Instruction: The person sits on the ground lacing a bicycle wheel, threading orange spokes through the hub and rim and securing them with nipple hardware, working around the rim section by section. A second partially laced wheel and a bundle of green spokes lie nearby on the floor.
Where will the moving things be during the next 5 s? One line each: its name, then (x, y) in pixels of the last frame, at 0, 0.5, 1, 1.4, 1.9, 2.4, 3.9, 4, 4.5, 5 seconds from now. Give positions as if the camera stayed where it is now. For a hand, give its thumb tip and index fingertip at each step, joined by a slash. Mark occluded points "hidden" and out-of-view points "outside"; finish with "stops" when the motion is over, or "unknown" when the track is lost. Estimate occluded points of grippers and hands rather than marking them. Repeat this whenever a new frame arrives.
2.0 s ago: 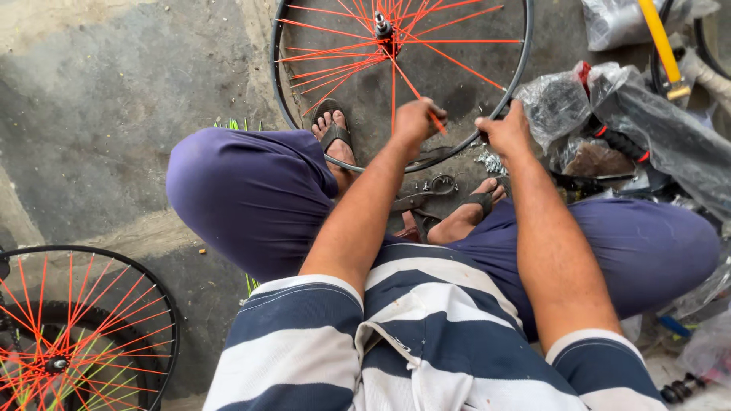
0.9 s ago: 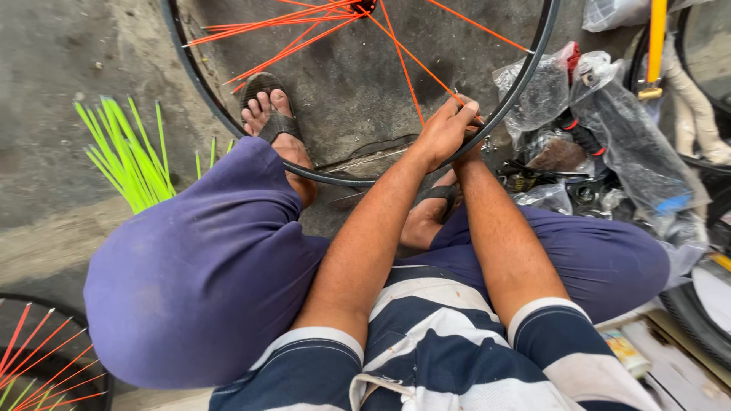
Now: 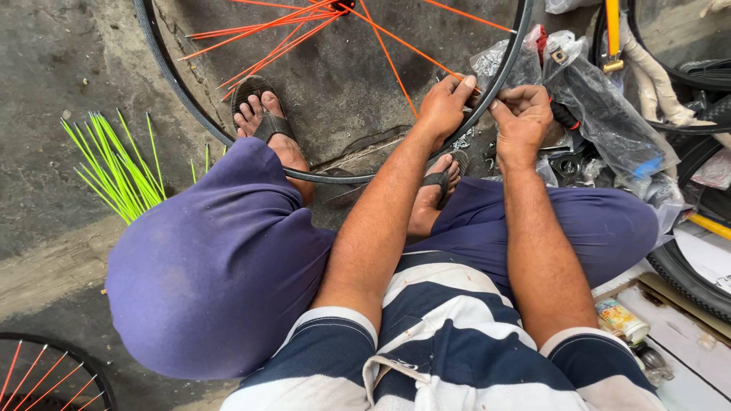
black bicycle wheel with orange spokes: (337, 21) (335, 19) (336, 13) outside outside outside outside outside outside outside
left hand: (471, 77)/(477, 89) (468, 78)/(473, 91) (464, 74)/(463, 76) (453, 77)/(444, 73) outside outside outside outside outside outside
right hand: (490, 100)/(512, 94) (486, 103)/(501, 96) (483, 95)/(485, 88) (484, 97)/(479, 85) (482, 72)/(469, 68) (475, 90)/(463, 83) (478, 97)/(467, 94) (477, 98)/(466, 95) (475, 101)/(466, 96) (472, 105)/(465, 98)

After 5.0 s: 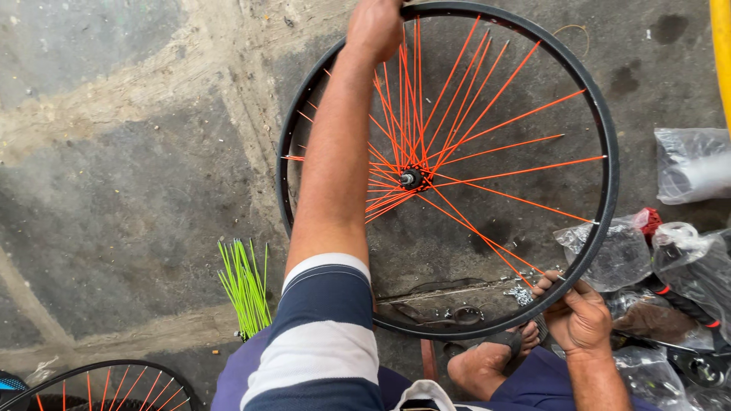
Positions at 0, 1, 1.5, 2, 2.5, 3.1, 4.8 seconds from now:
black bicycle wheel with orange spokes: (440, 175) (430, 178) (432, 177) (432, 176) (433, 176) (434, 174) (423, 167)
left hand: (397, 10)/(405, 1) (500, 14)/(517, 10) (527, 30)/(531, 33) (576, 79)/(575, 85) (574, 75)/(580, 79) outside (542, 157)/(550, 153)
right hand: (568, 285)/(559, 273) (557, 287)/(547, 276) (555, 287)/(545, 276) (553, 289)/(541, 277) (556, 288)/(545, 278) (567, 277)/(554, 268) (559, 274)/(546, 264)

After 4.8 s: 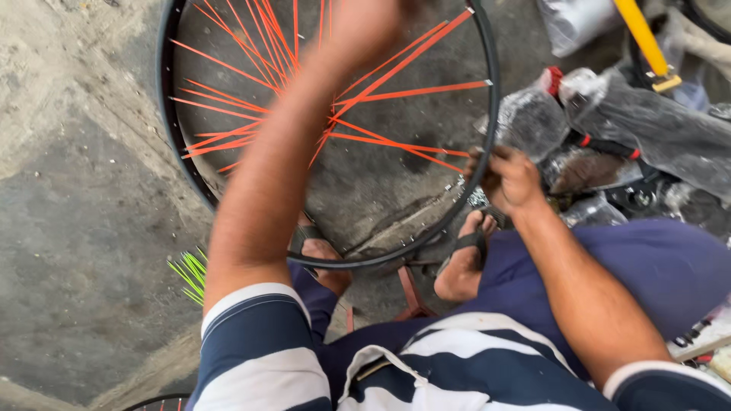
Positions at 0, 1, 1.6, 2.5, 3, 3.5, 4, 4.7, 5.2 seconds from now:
black bicycle wheel with orange spokes: (331, 103) (325, 106) (332, 114) (333, 116) (330, 120) (331, 122) (331, 118) (329, 103) (327, 108)
left hand: (430, 45)/(437, 38) (466, 146)/(471, 136) (467, 141)/(477, 135) (470, 141)/(477, 135) (477, 140)/(475, 136) (477, 138)/(473, 133) (481, 134)/(473, 128) (481, 134)/(476, 125) (481, 128)/(476, 122)
right hand: (490, 155)/(478, 151) (478, 142)/(483, 126) (486, 138)/(486, 130) (485, 138)/(487, 133) (484, 144)/(486, 138) (482, 148)/(486, 138) (482, 147)/(485, 136) (484, 140)/(489, 130) (484, 146)/(489, 128)

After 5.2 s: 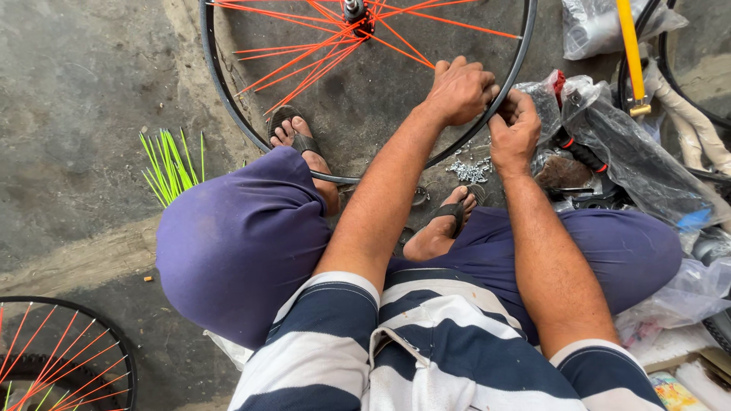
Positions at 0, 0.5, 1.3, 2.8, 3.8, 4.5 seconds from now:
black bicycle wheel with orange spokes: (365, 30) (365, 31) (365, 33) (393, 55) (385, 59) (374, 47)
left hand: (493, 92)/(489, 89) (491, 93)/(486, 91) (456, 59)/(431, 65) (499, 108)/(493, 112) (501, 104)/(495, 107) (495, 106)/(490, 103)
right hand: (490, 111)/(499, 94) (488, 111)/(497, 94) (492, 95)/(496, 83) (452, 126)/(458, 110) (508, 128)/(529, 114) (497, 121)/(506, 115)

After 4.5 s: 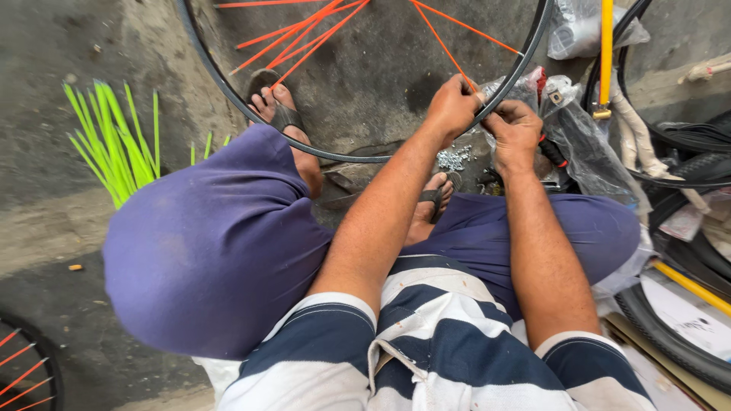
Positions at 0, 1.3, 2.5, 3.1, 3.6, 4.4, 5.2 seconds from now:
black bicycle wheel with orange spokes: (368, 14) outside outside stops
left hand: (484, 96)/(477, 92) (471, 68)/(450, 52) (453, 71)/(451, 62) (460, 62)/(458, 49) (377, 10)/outside (365, 31)/(349, 22) (309, 8)/outside
right hand: (486, 112)/(494, 107) (458, 88)/(463, 81) (442, 82)/(457, 60) (446, 81)/(470, 50) (453, 93)/(468, 70) (436, 104)/(460, 79) (440, 96)/(465, 65)

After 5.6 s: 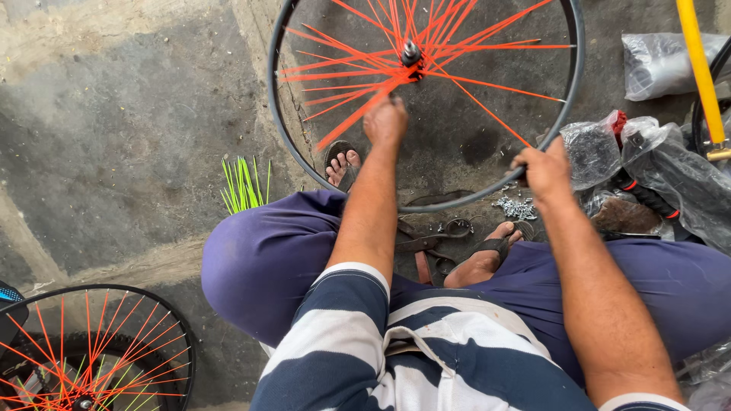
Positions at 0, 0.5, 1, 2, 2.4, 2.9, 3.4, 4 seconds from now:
black bicycle wheel with orange spokes: (423, 73) (459, 84) (456, 82) (458, 92) (453, 82) (455, 76) (451, 80) (442, 91)
left hand: (400, 95)/(390, 93) (459, 134)/(459, 124) (411, 133)/(404, 135) (479, 152)/(464, 153) (496, 142)/(484, 147) (434, 52)/(435, 49) (422, 65)/(419, 58) (395, 86)/(392, 84)
right hand: (523, 153)/(538, 136) (575, 138)/(619, 114) (537, 162)/(572, 132) (479, 206)/(484, 180) (487, 213)/(490, 192) (483, 224)/(490, 195) (503, 222)/(500, 193) (489, 223)/(488, 190)

